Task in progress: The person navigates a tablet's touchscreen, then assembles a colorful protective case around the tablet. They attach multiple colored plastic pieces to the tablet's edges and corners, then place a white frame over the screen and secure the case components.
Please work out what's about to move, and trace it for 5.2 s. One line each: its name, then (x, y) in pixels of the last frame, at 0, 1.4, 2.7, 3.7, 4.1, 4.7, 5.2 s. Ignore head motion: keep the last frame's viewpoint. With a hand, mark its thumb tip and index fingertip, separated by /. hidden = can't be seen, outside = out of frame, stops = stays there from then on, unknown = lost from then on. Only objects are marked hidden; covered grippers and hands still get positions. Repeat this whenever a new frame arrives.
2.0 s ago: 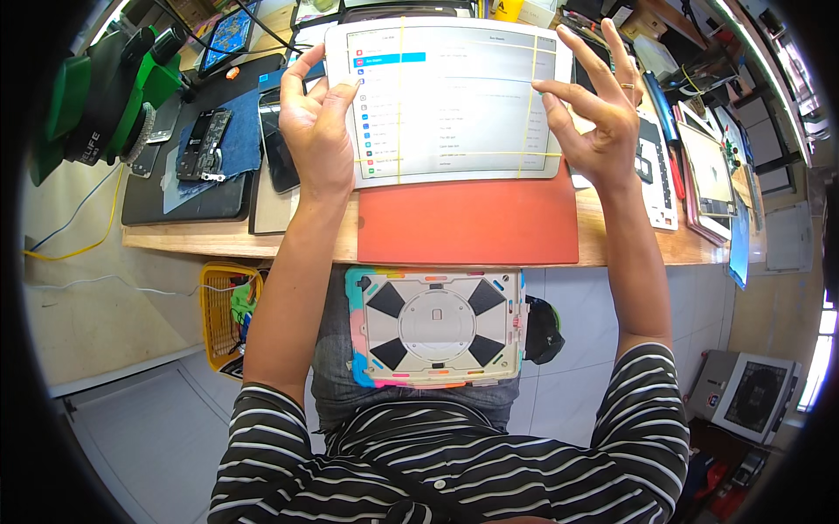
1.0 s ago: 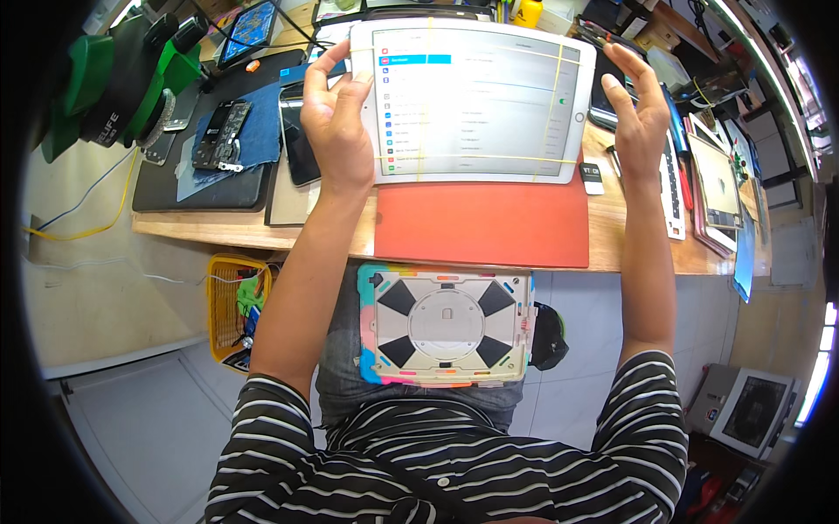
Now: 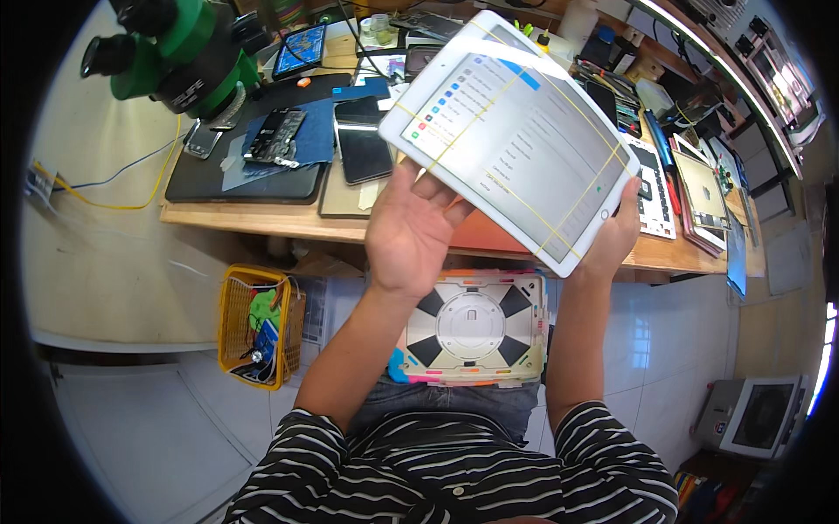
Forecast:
white tablet with yellow rubber bands: (514, 139) (488, 189) (487, 194) (481, 186) stops
left hand: (381, 163)/(435, 133) (407, 144)/(441, 127) (415, 149)/(445, 138) (400, 149)/(424, 129) (389, 141)/(432, 137) stops
right hand: (638, 177)/(604, 155) (484, 285)/(485, 271) (517, 295)/(519, 279) (501, 271)/(517, 220) (459, 247)/(470, 187) (497, 232)/(513, 183) (480, 245)/(493, 187)

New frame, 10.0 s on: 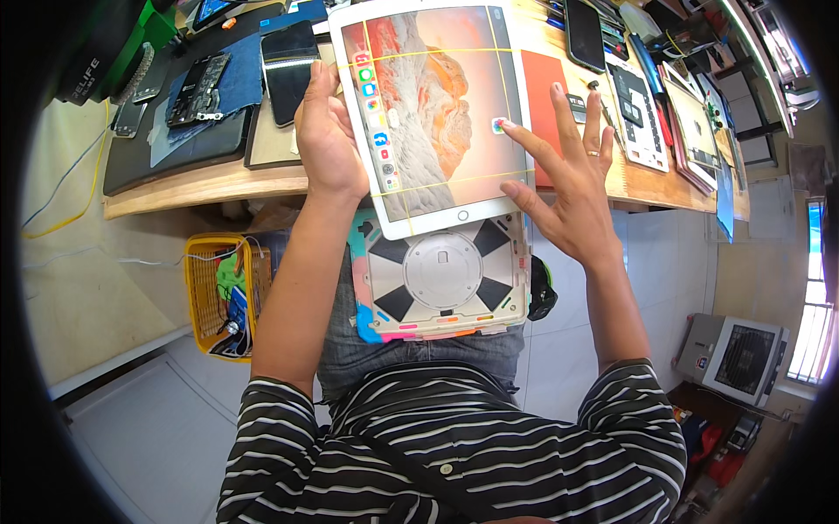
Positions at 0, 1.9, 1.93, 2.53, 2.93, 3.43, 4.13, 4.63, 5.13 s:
white tablet with yellow rubber bands: (434, 113) (435, 116) (435, 114) (443, 109) (444, 104) (440, 107) (464, 140) (514, 233) (566, 240)
left hand: (310, 63)/(368, 46) (314, 68)/(374, 55) (314, 69)/(374, 55) (320, 71)/(373, 56) (317, 68)/(379, 52) (340, 65)/(380, 52) (342, 162)/(362, 117) (423, 200)/(417, 150) (454, 232)/(458, 201)
right hand: (500, 190)/(506, 132) (497, 142)/(506, 94) (494, 133)/(505, 85) (484, 98)/(506, 48) (444, 172)/(447, 111) (514, 150)/(536, 104) (569, 228)/(548, 200) (615, 250)/(585, 225) (648, 255)/(633, 237)

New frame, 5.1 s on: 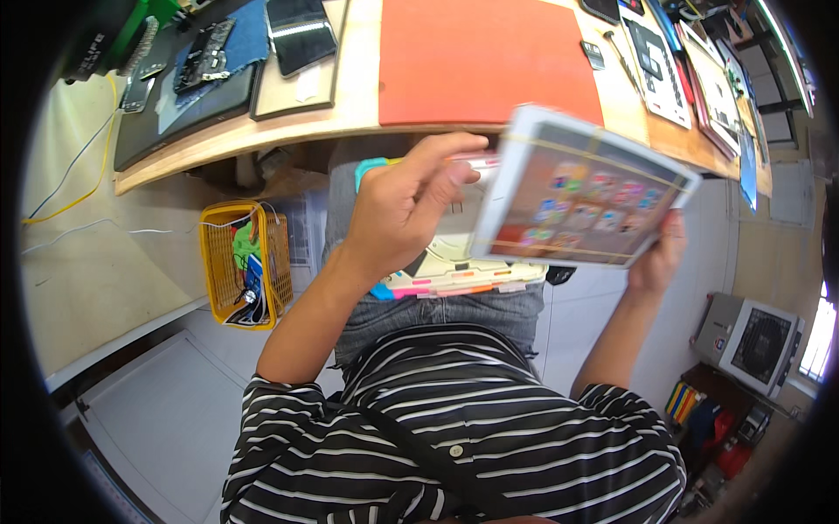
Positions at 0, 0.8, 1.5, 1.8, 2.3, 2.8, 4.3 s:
white tablet with yellow rubber bands: (587, 196) (596, 239) (556, 229) (510, 221) (487, 225) (491, 226) (465, 223)
multicolored protective tablet case: (454, 236) (454, 236) (440, 225) (400, 230) (379, 229) (380, 230) (442, 229)
left hand: (469, 173)/(473, 143) (351, 163)/(341, 154) (384, 230)/(360, 235) (377, 222)/(360, 232) (375, 211)/(359, 201) (379, 181)/(364, 172) (382, 287)/(360, 282)
right hand: (672, 215)/(657, 196) (667, 249)/(650, 237) (641, 223)/(616, 222) (596, 200)/(571, 200) (572, 192)/(550, 195) (575, 194)/(552, 198) (568, 204)/(555, 196)

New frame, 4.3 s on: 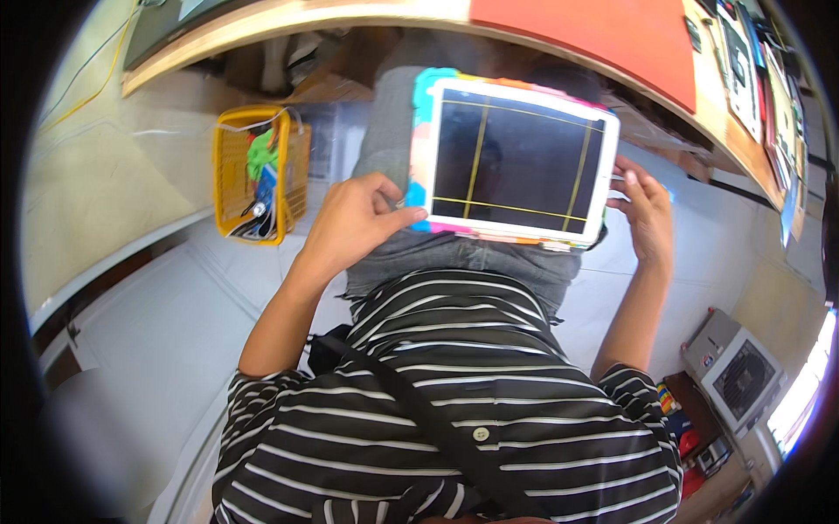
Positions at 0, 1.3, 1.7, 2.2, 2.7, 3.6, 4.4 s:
white tablet with yellow rubber bands: (520, 162) (530, 184) (534, 192) (533, 189) (528, 188) (525, 189) (519, 187)
multicolored protective tablet case: (509, 162) (513, 181) (515, 186) (514, 183) (511, 184) stops
left hand: (416, 217)/(390, 208) (529, 108)/(508, 102) (580, 151)/(559, 130) (578, 147)/(568, 130) (576, 127)/(563, 122) (584, 120)/(566, 110) (597, 173)/(588, 131)
right hand: (627, 170)/(613, 158) (630, 143)/(617, 127) (633, 168)/(618, 141) (621, 170)/(613, 142) (624, 152)/(611, 138) (626, 118)/(605, 148) (626, 132)/(621, 136)

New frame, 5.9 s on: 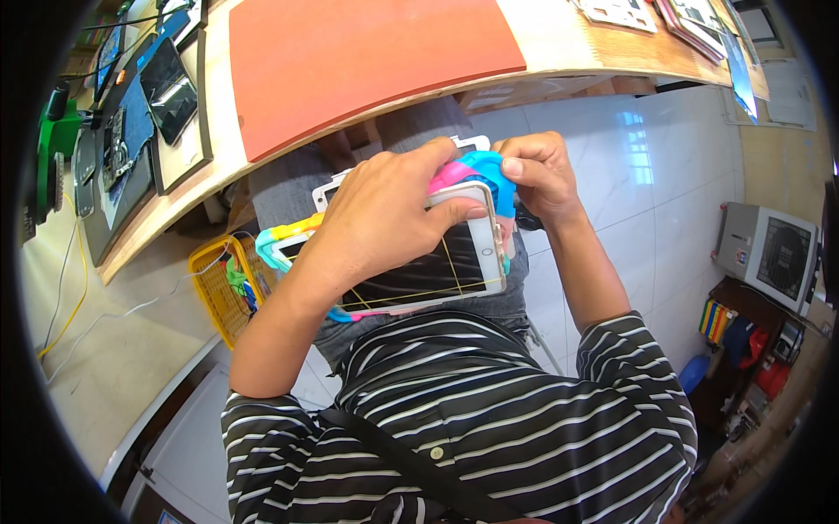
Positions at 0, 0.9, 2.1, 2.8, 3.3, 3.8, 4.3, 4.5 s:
left hand: (477, 209)/(446, 171) (464, 187)/(432, 161) (450, 143)/(418, 183) (457, 138)/(406, 186) (474, 192)/(425, 179) (471, 161)/(435, 172) (457, 129)/(425, 168) (464, 132)/(426, 174)
right hand: (501, 165)/(493, 176) (471, 164)/(457, 148) (478, 188)/(487, 157) (476, 181)/(472, 158) (481, 149)/(480, 139) (490, 182)/(481, 142) (487, 212)/(470, 138) (495, 216)/(469, 148)

